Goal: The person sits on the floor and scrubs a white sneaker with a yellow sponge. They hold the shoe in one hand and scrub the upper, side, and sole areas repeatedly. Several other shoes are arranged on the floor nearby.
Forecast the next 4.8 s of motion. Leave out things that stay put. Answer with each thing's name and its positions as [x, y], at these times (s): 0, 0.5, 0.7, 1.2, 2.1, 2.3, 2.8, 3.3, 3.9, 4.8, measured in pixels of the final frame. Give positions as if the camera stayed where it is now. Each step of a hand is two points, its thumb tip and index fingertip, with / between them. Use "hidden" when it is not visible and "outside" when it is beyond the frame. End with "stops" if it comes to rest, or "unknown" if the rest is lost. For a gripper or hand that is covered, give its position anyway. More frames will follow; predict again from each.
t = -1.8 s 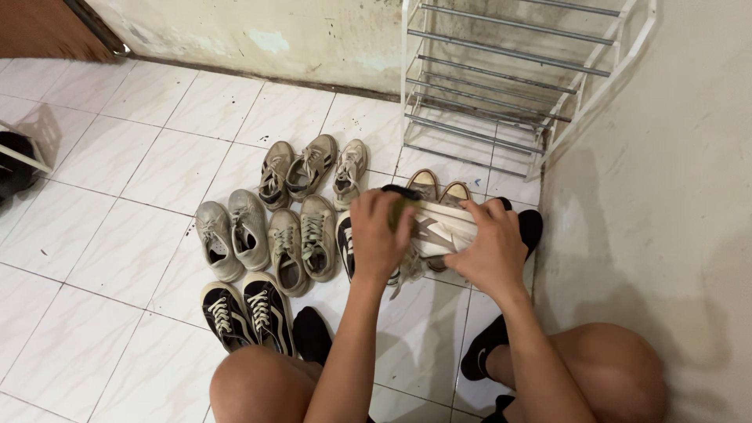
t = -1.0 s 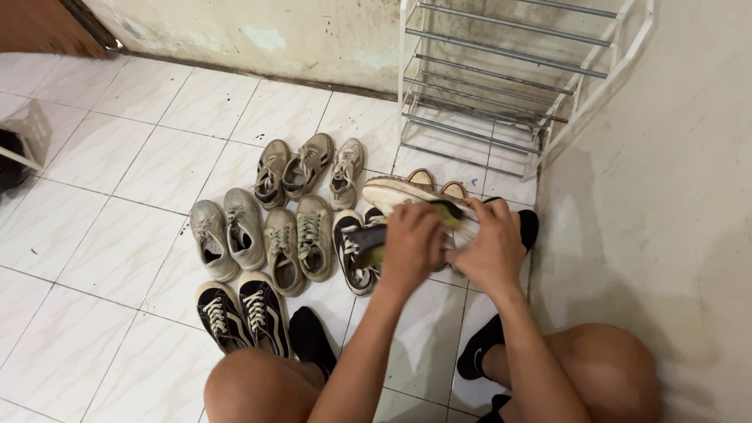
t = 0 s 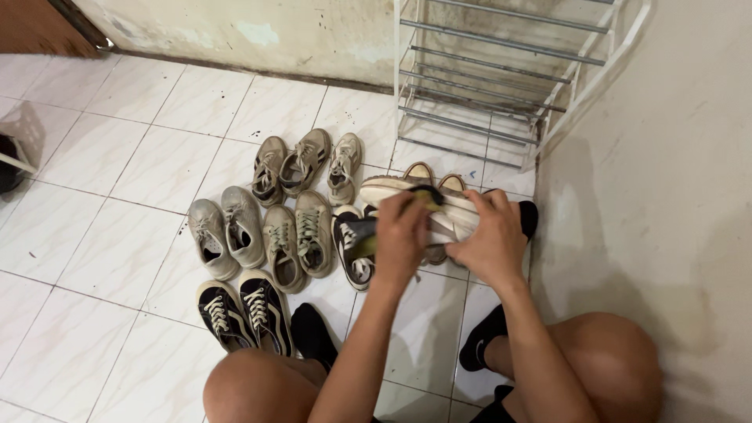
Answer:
yellow and black sponge cloth: [397, 217] [402, 224] [365, 222] [436, 221] [410, 214] [434, 223] [380, 219] [439, 221] [392, 223] [373, 218]
left hand: [425, 213]/[423, 197] [398, 210]/[398, 195] [357, 193]/[354, 182] [453, 231]/[457, 216] [427, 220]/[433, 204] [449, 232]/[456, 219] [380, 196]/[375, 184] [447, 228]/[452, 215] [419, 213]/[422, 201] [403, 214]/[405, 201]
right hand: [451, 246]/[462, 196] [452, 245]/[464, 197] [446, 247]/[458, 198] [455, 228]/[463, 192] [448, 248]/[462, 199] [452, 241]/[463, 198] [444, 254]/[457, 204] [444, 247]/[456, 202] [445, 253]/[456, 206] [450, 248]/[468, 203]

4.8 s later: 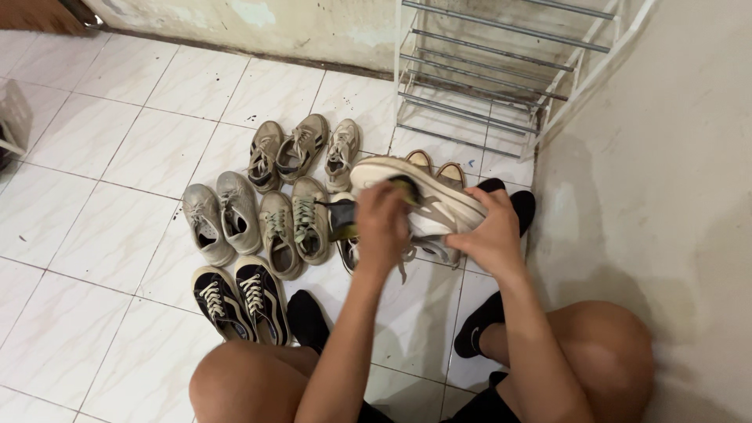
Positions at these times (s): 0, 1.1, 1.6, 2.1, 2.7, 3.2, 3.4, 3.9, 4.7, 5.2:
white sneaker with brown stripes: [421, 200] [424, 197] [423, 201] [422, 213] [413, 202] [412, 218] [411, 212] [423, 200] [414, 220] [418, 204]
yellow and black sponge cloth: [370, 207] [433, 219] [380, 229] [399, 235] [390, 220] [377, 237] [358, 228] [398, 204] [360, 240] [366, 229]
left hand: [401, 203]/[403, 189] [445, 237]/[458, 219] [417, 218]/[432, 198] [391, 203]/[399, 187] [419, 210]/[427, 194] [360, 185]/[361, 173] [340, 180]/[341, 172] [397, 197]/[408, 185] [365, 200]/[345, 187] [374, 202]/[351, 197]
right hand: [447, 238]/[466, 193] [454, 236]/[472, 192] [447, 240]/[462, 189] [442, 243]/[456, 193] [441, 243]/[458, 192] [437, 249]/[450, 199] [439, 246]/[457, 197] [448, 236]/[464, 200] [458, 220]/[457, 194] [458, 209]/[463, 200]

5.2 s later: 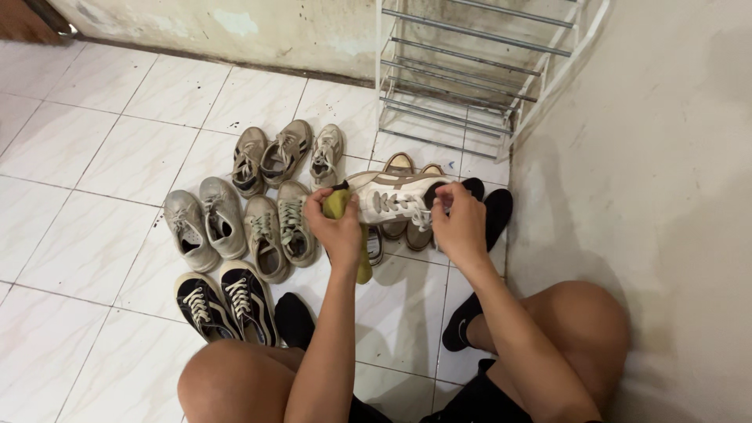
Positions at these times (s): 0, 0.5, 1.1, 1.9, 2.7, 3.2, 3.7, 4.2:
white sneaker with brown stripes: [397, 197] [403, 201] [411, 203] [422, 203] [412, 193] [416, 195] [415, 192] [404, 192]
yellow and black sponge cloth: [348, 223] [358, 228] [370, 221] [401, 235] [428, 227] [358, 201] [416, 232] [380, 206]
left hand: [354, 196]/[332, 192] [362, 199]/[339, 196] [375, 197]/[358, 186] [384, 207]/[389, 191] [417, 209]/[418, 193] [378, 194]/[379, 182] [390, 199]/[391, 187] [414, 203]/[420, 193]
right hand: [436, 201]/[439, 192] [435, 209]/[439, 193] [431, 199]/[449, 191] [443, 199]/[450, 194] [434, 185]/[437, 180] [430, 190]/[436, 187] [437, 187]/[440, 185] [437, 183]/[433, 185]

